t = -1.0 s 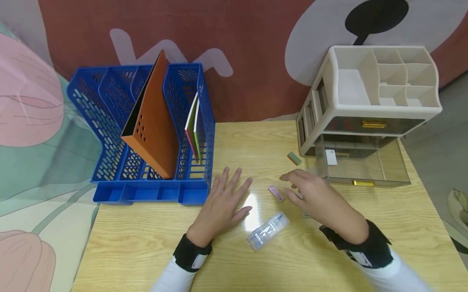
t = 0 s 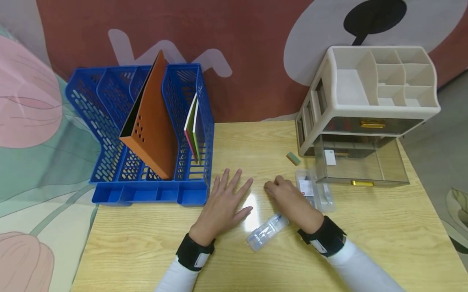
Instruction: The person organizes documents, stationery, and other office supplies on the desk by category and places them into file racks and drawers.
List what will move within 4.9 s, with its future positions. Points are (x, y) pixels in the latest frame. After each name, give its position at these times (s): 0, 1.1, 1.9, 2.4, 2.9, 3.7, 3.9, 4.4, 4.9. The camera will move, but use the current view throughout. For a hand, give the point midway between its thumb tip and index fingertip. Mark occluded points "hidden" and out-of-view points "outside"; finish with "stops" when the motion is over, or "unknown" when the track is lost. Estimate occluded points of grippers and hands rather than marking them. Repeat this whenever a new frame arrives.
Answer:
pink eraser: hidden (287, 187) (345, 158) (349, 153) (346, 153) (346, 156) stops
left hand: (254, 195) (252, 196) (248, 199) stops
right hand: (269, 190) (287, 187) (340, 156) (347, 157) (344, 158) (334, 157) (317, 168) (285, 183) (285, 168)

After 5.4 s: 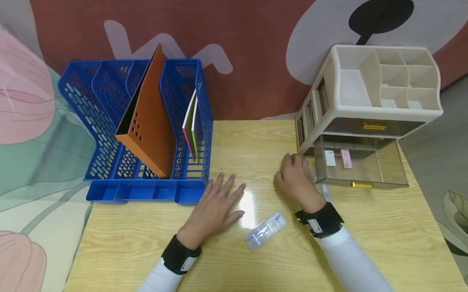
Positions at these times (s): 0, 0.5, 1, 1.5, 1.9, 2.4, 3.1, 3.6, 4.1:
green and brown eraser: hidden hidden hidden hidden hidden (282, 186) (313, 190) (363, 159) (363, 158)
right hand: (287, 163) (285, 164) (284, 160) (282, 163) (277, 175) (283, 186) (311, 190) (363, 163) (364, 163)

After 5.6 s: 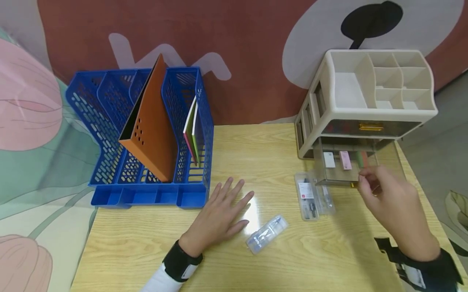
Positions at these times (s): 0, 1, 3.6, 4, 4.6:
translucent drawer with gold handle: (359, 165) (359, 165) hidden (352, 145) (352, 143)
right hand: (365, 179) (348, 193) unknown

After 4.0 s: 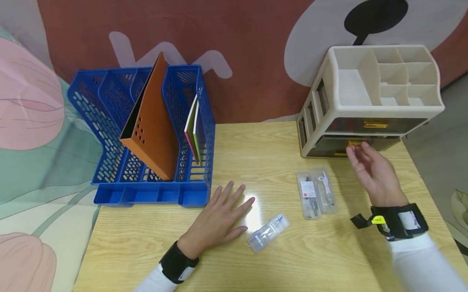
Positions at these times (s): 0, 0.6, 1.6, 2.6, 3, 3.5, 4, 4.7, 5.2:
narrow closed clear plastic case: (268, 233) (268, 233) (268, 233) (271, 219) (261, 202) (248, 187) (240, 180) stops
open clear compass case: (317, 194) (317, 194) (317, 194) (312, 193) (302, 192) (284, 188) (273, 183) stops
left hand: (252, 215) (252, 214) (270, 229) (276, 235) (268, 220) (258, 202) (252, 193) (251, 191) (259, 198)
right hand: (365, 143) (366, 143) (338, 171) (311, 194) (301, 193) (283, 188) (273, 184) (284, 175) (322, 164)

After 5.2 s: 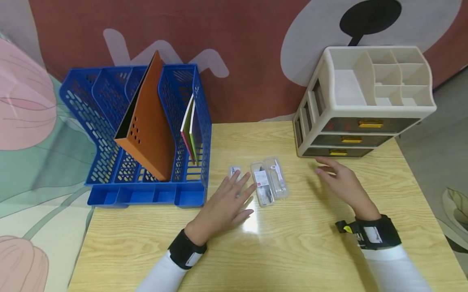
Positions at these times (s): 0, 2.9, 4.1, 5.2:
translucent drawer with gold handle: (338, 152) hidden (344, 169) (344, 169)
left hand: (256, 198) (245, 215) (241, 199) (239, 187)

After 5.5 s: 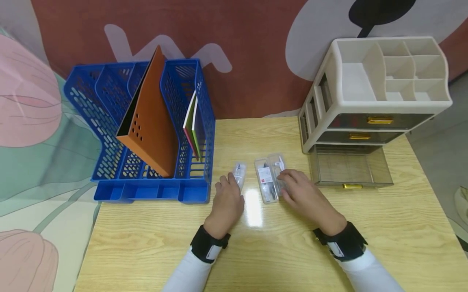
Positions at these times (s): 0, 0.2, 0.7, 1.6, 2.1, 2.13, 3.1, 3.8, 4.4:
narrow closed clear plastic case: (238, 177) (239, 176) (246, 179) (258, 189) (270, 190) (271, 190) (326, 171) (342, 160) (332, 157)
left hand: (237, 185) (235, 188) (236, 191) (247, 188) (259, 189) (259, 190) (247, 191) (246, 204) unknown
right hand: (282, 185) (278, 184) (267, 181) (263, 191) (275, 196) (276, 196) (336, 179) (349, 170) (336, 162)

